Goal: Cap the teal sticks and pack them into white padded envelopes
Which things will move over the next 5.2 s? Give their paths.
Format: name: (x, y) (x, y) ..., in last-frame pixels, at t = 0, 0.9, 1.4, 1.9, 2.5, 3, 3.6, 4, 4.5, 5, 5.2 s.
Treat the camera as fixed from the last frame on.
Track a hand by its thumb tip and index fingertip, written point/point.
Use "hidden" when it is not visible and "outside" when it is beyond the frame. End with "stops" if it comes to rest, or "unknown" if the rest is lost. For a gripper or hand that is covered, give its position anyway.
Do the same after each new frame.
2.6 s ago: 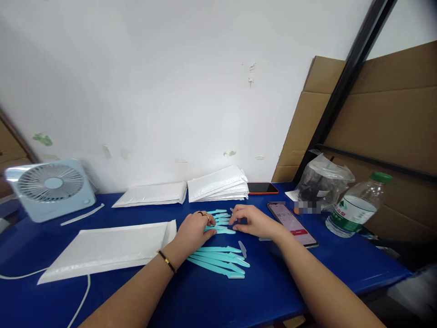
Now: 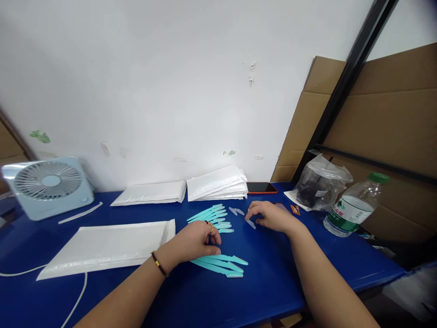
bunch of teal sticks: (212, 218) (212, 218) (212, 218) (212, 218) (217, 220) (212, 220) (212, 220) (215, 222) (218, 233) (219, 241) (235, 246)
teal stick: (216, 268) (216, 268) (216, 268) (216, 268) (216, 268) (220, 249) (223, 243) hidden hidden hidden hidden
left hand: (220, 249)/(218, 245) (214, 236)/(213, 237) (214, 245)/(211, 245) (211, 233)/(209, 234) (214, 232)/(215, 227) (216, 249)/(216, 249) (212, 241)/(210, 248) (216, 244)/(208, 212) (211, 240)/(212, 233) (230, 234)/(229, 233) (227, 236)/(226, 233)
right hand: (260, 221)/(248, 221) (235, 231)/(235, 229) (246, 216)/(244, 217) (243, 231)/(237, 232) (232, 213)/(230, 212) (241, 216)/(239, 216) (239, 243)/(235, 245) (228, 245)/(219, 203) (228, 238)/(221, 231) (212, 222)/(215, 224) (232, 243)/(231, 232)

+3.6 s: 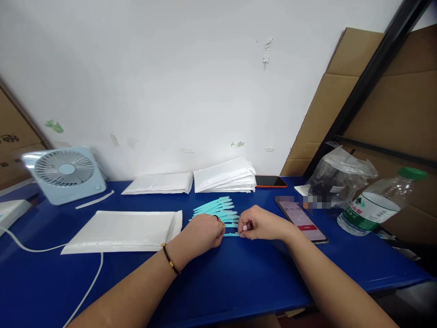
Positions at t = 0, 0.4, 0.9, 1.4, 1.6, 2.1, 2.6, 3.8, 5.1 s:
white padded envelope: (126, 231) (126, 231) (126, 231) (126, 231) (126, 231) (126, 231) (126, 231) (199, 222) (210, 195)
bunch of teal sticks: (217, 211) (222, 214) (224, 224) (226, 233) (242, 238) (243, 247) (249, 298) hidden hidden
left hand: (218, 232)/(217, 239) (223, 235)/(214, 204) (218, 231)/(219, 224) (237, 226)/(236, 225) (234, 228)/(233, 225) (230, 247)/(229, 243) (226, 259)/(233, 247) (216, 237)/(221, 211) (211, 193)/(216, 176)
right hand: (246, 235)/(242, 237) (234, 237)/(226, 195) (234, 230)/(228, 223) (219, 214)/(223, 216) (240, 236)/(239, 225) (246, 259)/(244, 251) (234, 316)/(244, 301) (226, 224)/(219, 212) (233, 158)/(226, 147)

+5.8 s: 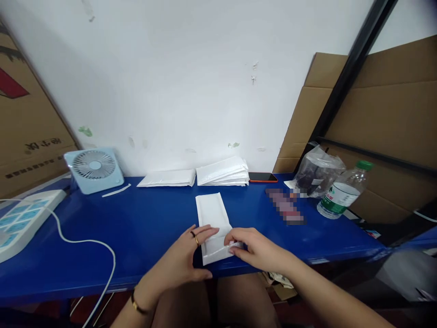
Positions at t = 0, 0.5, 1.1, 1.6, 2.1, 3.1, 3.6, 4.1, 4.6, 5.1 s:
white padded envelope: (214, 226) (213, 210) (219, 163) stops
white padded envelope: (168, 177) (168, 177) (168, 177) (163, 175) (180, 179) (192, 169) (177, 176) (241, 161) (242, 158) (203, 129)
bunch of teal sticks: hidden hidden hidden hidden hidden (226, 215) (231, 201) (228, 205) stops
left hand: (209, 268)/(218, 230) (208, 230)/(212, 216) (194, 211)/(188, 192) (192, 214)/(187, 196) (176, 197)/(188, 192) (202, 162)/(178, 143) (182, 168)/(160, 154) (249, 166)/(239, 136) (246, 158)/(233, 132) (215, 132)/(190, 96)
right hand: (233, 248)/(228, 247) (226, 223)/(222, 221) (237, 156)/(240, 149) (186, 182)/(185, 179) (210, 166)/(207, 169) (224, 196)/(222, 205) (243, 185)/(245, 194) (237, 189)/(239, 195) stops

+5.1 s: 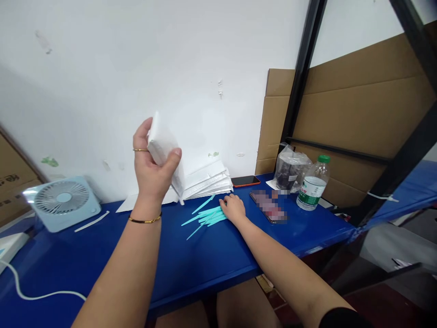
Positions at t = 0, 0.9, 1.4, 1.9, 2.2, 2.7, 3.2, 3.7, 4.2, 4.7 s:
white padded envelope: (166, 153) (126, 236) stops
left hand: (182, 152)/(153, 123) (200, 206)/(201, 207) (199, 205)/(201, 208) (199, 205)/(201, 208) (201, 207)/(200, 210) (202, 202)/(204, 204) (200, 206)/(199, 205) (202, 209)/(200, 211) (207, 214)/(205, 213) (199, 207)/(198, 205)
right hand: (221, 199)/(225, 205) (218, 200)/(215, 198) (216, 202)/(215, 203) (218, 201)/(216, 201) (207, 222)/(204, 222) (215, 199)/(215, 201) (218, 201)/(217, 202) (216, 205)/(216, 205) (226, 210)/(225, 210) (227, 201)/(227, 200)

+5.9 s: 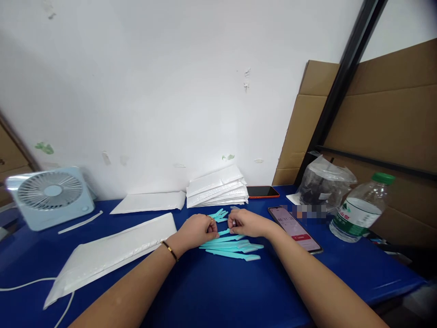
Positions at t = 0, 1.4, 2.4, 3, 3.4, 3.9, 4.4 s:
bunch of teal sticks: (229, 247) (229, 247) (229, 247) (229, 247) (229, 247) (229, 247) (220, 221)
left hand: (219, 235)/(215, 236) (225, 243)/(221, 237) (223, 240)/(219, 237) (223, 231)/(220, 230) (220, 229)/(218, 232) (227, 256)/(222, 251) (224, 242)/(220, 231)
right hand: (233, 232)/(232, 230) (244, 250)/(242, 242) (242, 242)/(239, 237) (256, 250)/(251, 241) (242, 229)/(241, 227) (243, 243)/(242, 238) (241, 217)/(240, 215)

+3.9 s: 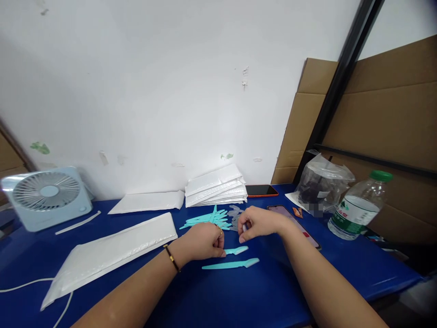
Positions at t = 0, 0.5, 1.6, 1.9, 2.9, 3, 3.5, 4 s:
bunch of teal sticks: (208, 220) (219, 221) (213, 224) (213, 224) (213, 224) (213, 224) (219, 233) (220, 255)
teal stick: hidden hidden hidden (214, 209) (215, 214) (216, 204) (226, 198) (209, 220)
left hand: (225, 255)/(220, 250) (223, 241)/(219, 230) (207, 211)/(208, 218) (204, 209)/(205, 217) (209, 214)/(209, 211) (211, 217)/(207, 205) (219, 264)/(217, 228) (217, 246)/(220, 246)
right hand: (242, 242)/(241, 237) (239, 217)/(239, 214) (239, 204)/(237, 200) (232, 207)/(231, 203) (228, 212)/(228, 208) (235, 204)/(235, 200) (242, 196)/(242, 194) (235, 212)/(234, 211)

